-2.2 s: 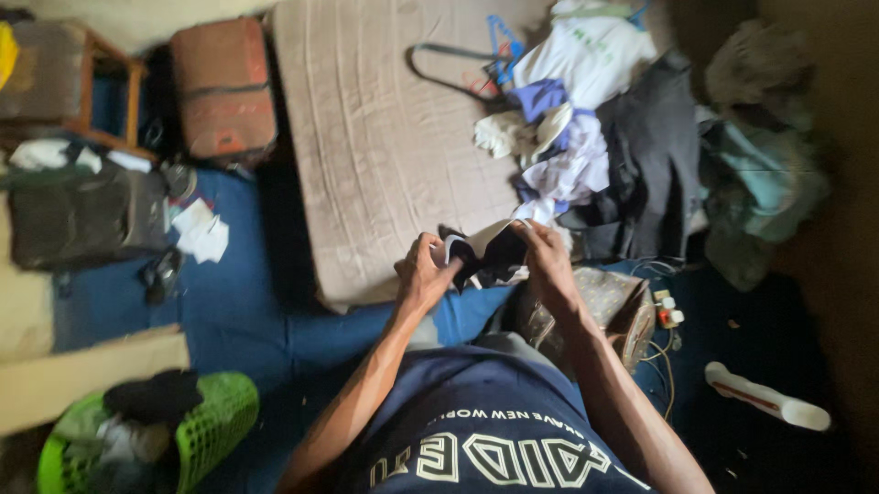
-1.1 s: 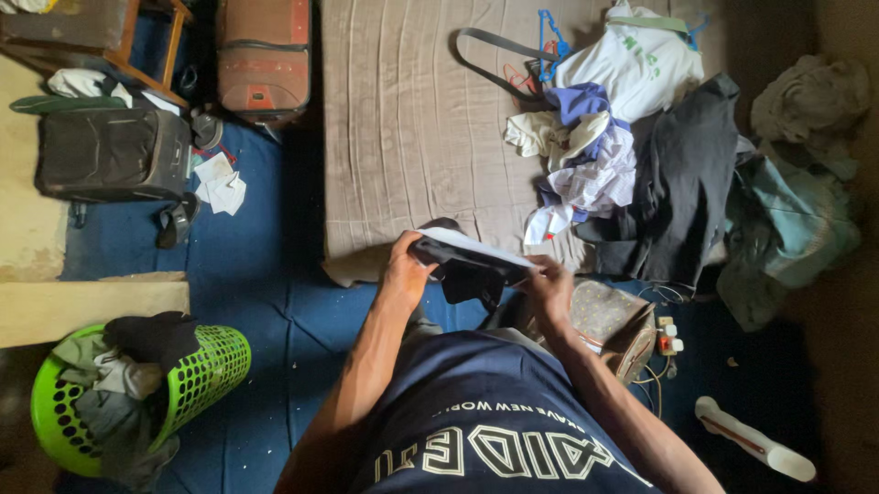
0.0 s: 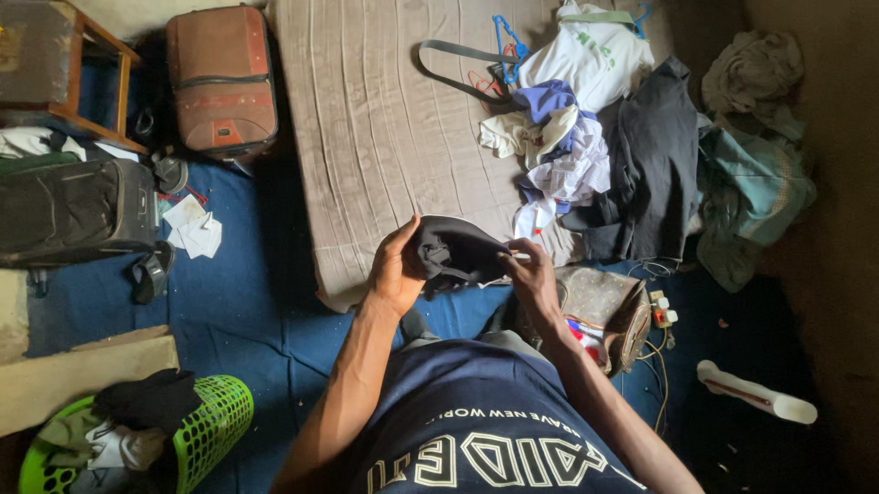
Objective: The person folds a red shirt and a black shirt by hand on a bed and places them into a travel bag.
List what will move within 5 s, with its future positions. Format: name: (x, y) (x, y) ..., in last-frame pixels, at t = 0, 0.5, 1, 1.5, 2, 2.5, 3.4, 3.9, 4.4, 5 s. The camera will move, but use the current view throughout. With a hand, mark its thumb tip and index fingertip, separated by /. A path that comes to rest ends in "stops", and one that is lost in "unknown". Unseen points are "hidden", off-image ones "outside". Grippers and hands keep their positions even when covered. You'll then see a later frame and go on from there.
black football jersey: (460, 255) (443, 256) (439, 262) (460, 254) (490, 240) (498, 256) (456, 224) (423, 229) (425, 229) (437, 257)
left hand: (414, 218)/(425, 224) (410, 220)/(426, 223) (396, 223)/(409, 225) (438, 241)/(429, 229) (471, 234)/(459, 203) (465, 248)/(470, 234) (440, 197)/(431, 200) (364, 192)/(354, 196) (381, 177)/(366, 196) (395, 259)/(380, 237)
right hand: (500, 254)/(504, 248) (471, 257)/(474, 248) (485, 253)/(485, 248) (492, 235)/(492, 235) (510, 228)/(510, 223) (522, 228)/(524, 222) (479, 225)/(482, 215) (480, 220)/(480, 208) (476, 240)/(470, 230) (481, 278)/(476, 272)

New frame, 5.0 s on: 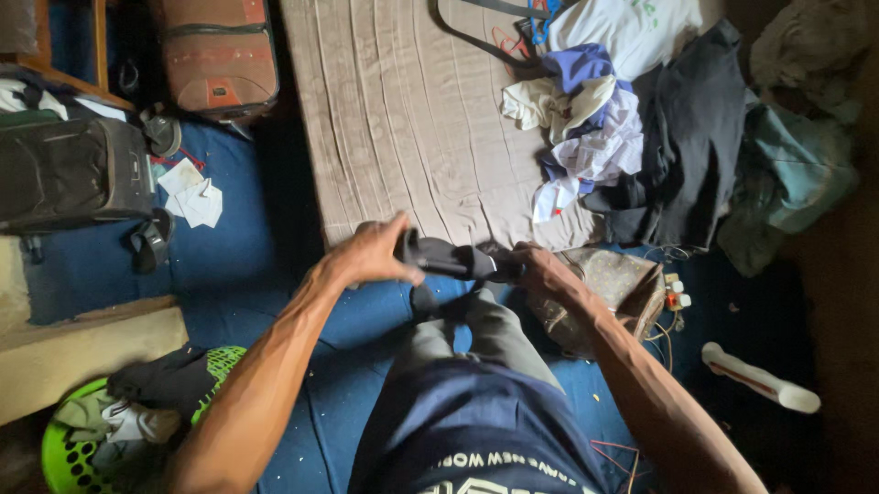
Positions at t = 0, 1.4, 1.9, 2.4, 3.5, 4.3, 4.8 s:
black football jersey: (460, 259) (424, 171) (431, 173) (425, 167) (435, 174) (437, 231) (442, 251)
left hand: (415, 263)/(399, 236) (379, 195)/(357, 183) (385, 235)/(378, 246) (362, 236)/(363, 250) (370, 255)/(372, 262) (366, 304)/(365, 310) (372, 341)/(368, 340)
right hand: (507, 282)/(501, 274) (482, 218)/(489, 205) (472, 243)/(476, 245) (488, 243)/(485, 243) (506, 255)/(507, 262) (506, 288)/(504, 297) (500, 308)/(494, 310)

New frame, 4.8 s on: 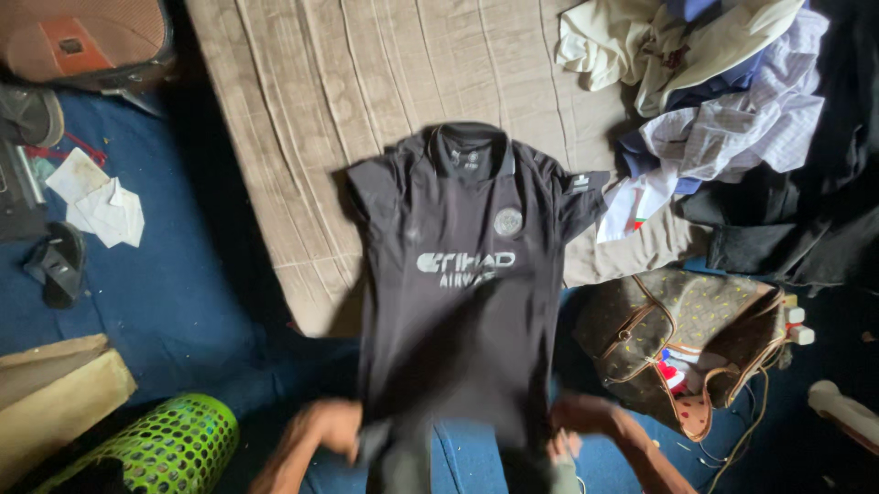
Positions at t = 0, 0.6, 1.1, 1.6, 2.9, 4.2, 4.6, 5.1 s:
black football jersey: (463, 281) (444, 229) (446, 129) (445, 130) (441, 166) (461, 145) (462, 155) (456, 148)
left hand: (361, 423)/(356, 417) (348, 204)/(354, 209) (352, 158)/(343, 155) (359, 213)/(346, 186) (341, 218)/(339, 223) (436, 145)/(428, 117) (408, 37)/(419, 14) (374, 25)/(364, 25)
right hand: (556, 390)/(545, 386) (554, 210)/(545, 219) (536, 163)/(536, 156) (530, 222)/(535, 207) (536, 244)/(539, 220) (531, 161)/(541, 132) (548, 69)/(540, 41) (563, 33)/(565, 51)

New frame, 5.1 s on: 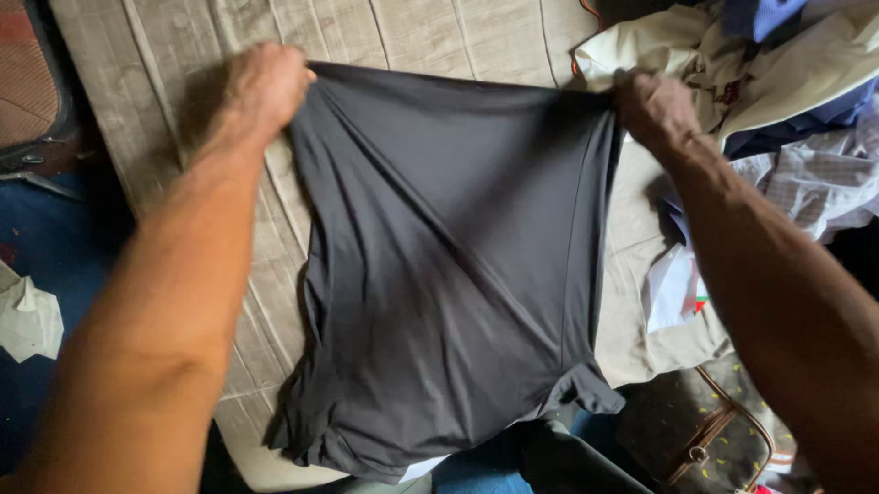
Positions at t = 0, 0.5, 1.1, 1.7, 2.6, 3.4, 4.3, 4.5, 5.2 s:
black football jersey: (450, 261) (439, 243) (417, 212) (401, 231) (398, 237) (403, 239) (421, 283) (409, 277) (404, 280)
left hand: (312, 79)/(297, 78) (301, 92)/(299, 49) (454, 276)/(440, 235) (506, 341)/(485, 326) (441, 352)/(436, 360) (441, 380)/(428, 388) (426, 437)/(401, 432) (446, 419)/(411, 367) (423, 388)/(415, 354)
right hand: (619, 83)/(618, 108) (568, 112)/(598, 63) (595, 306)/(612, 281) (548, 351)/(539, 351) (500, 238)/(514, 231) (523, 211)/(535, 209) (491, 202)/(519, 154) (473, 328)/(480, 285) (530, 422)/(536, 414)

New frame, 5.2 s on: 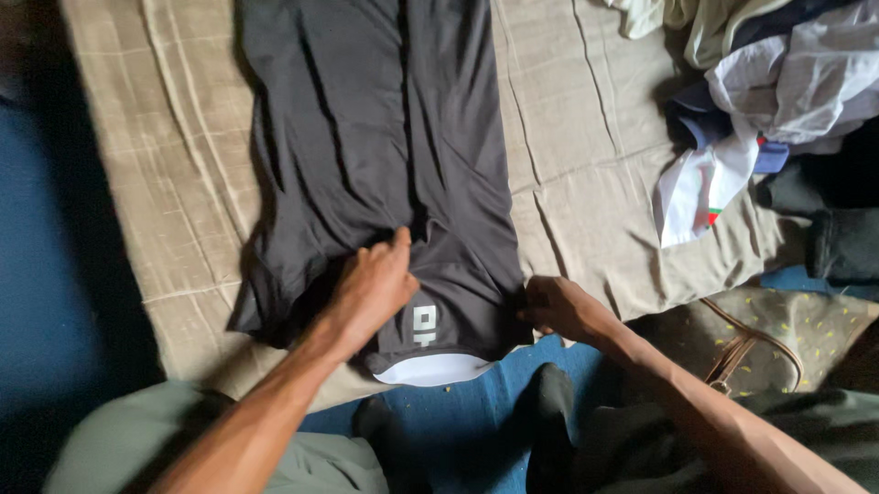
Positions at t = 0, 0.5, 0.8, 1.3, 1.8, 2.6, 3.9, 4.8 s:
black football jersey: (385, 172) (387, 170) (385, 172) (397, 177) (393, 157) (392, 55) outside outside
left hand: (410, 273)/(400, 238) (390, 256)/(372, 273) (384, 256)/(361, 276) (396, 269)/(362, 278) (411, 261)/(385, 231) outside outside outside
right hand: (525, 312)/(531, 308) (518, 287)/(520, 281) (465, 356)/(465, 313) (476, 356)/(455, 327) (469, 347)/(467, 332) (527, 44)/(539, 64) outside outside

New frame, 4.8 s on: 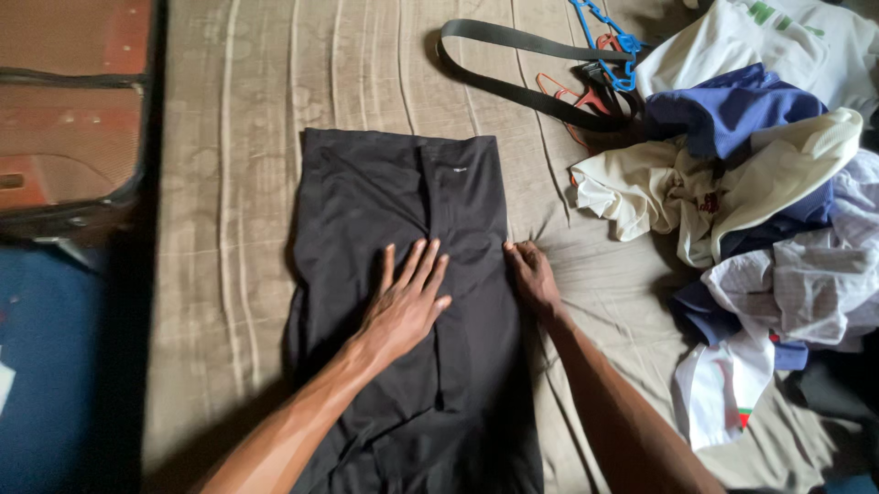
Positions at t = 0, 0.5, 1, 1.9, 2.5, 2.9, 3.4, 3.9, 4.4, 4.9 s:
black football jersey: (412, 316) (400, 384) (407, 390) (433, 355) (444, 356) (447, 374) (448, 351) (431, 342) (437, 336) (441, 359)
left hand: (454, 299)/(447, 252) (329, 483)/(288, 448) outside outside/(415, 484) outside outside (448, 466)/(427, 399) (437, 475)/(423, 408) (438, 480)/(452, 434) (425, 462)/(416, 406)
right hand: (508, 243)/(515, 264) (440, 323)/(453, 277) outside/(347, 480) (491, 424)/(484, 407) (518, 463)/(517, 446) (493, 409)/(504, 383) (383, 193)/(386, 187) (407, 159)/(418, 161) (438, 173)/(445, 179) (503, 428)/(504, 400)

